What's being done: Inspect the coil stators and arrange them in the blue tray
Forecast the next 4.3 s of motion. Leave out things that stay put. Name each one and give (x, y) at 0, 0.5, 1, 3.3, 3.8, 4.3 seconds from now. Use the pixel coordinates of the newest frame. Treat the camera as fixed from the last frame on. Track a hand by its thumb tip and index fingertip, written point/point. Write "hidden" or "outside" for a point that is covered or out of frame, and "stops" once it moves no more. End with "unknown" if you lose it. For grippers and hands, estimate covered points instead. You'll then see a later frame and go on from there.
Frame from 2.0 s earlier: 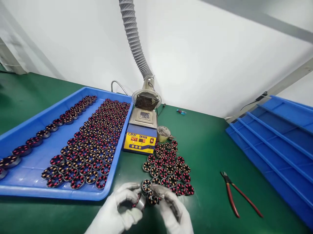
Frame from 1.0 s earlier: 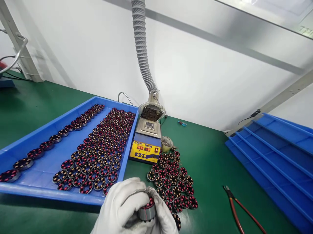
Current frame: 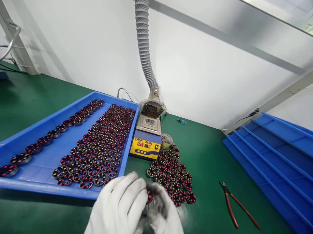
red and copper coil stator: (148, 198) (145, 201) (149, 199) (154, 200) (150, 205) (147, 209)
left hand: (143, 203)/(145, 193) (137, 190)/(141, 201) (132, 180)/(137, 182) (149, 194)/(147, 178) (150, 187)/(149, 178) (154, 192)/(157, 198)
right hand: (153, 202)/(151, 186) (152, 202)/(140, 183) (157, 199)/(145, 185) unknown

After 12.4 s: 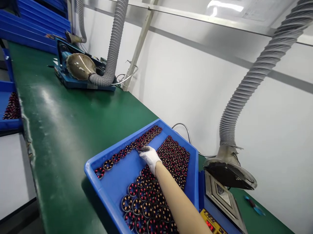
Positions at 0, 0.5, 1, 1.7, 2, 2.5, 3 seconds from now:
red and copper coil stator: (140, 150) (149, 154) stops
right hand: (137, 146)/(138, 145) outside outside unknown

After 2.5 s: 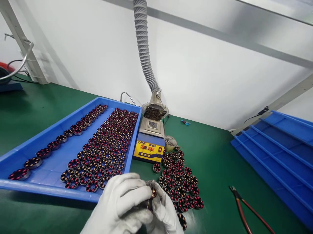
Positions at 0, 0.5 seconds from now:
left hand: (148, 209)/(152, 191) (139, 191)/(146, 196)

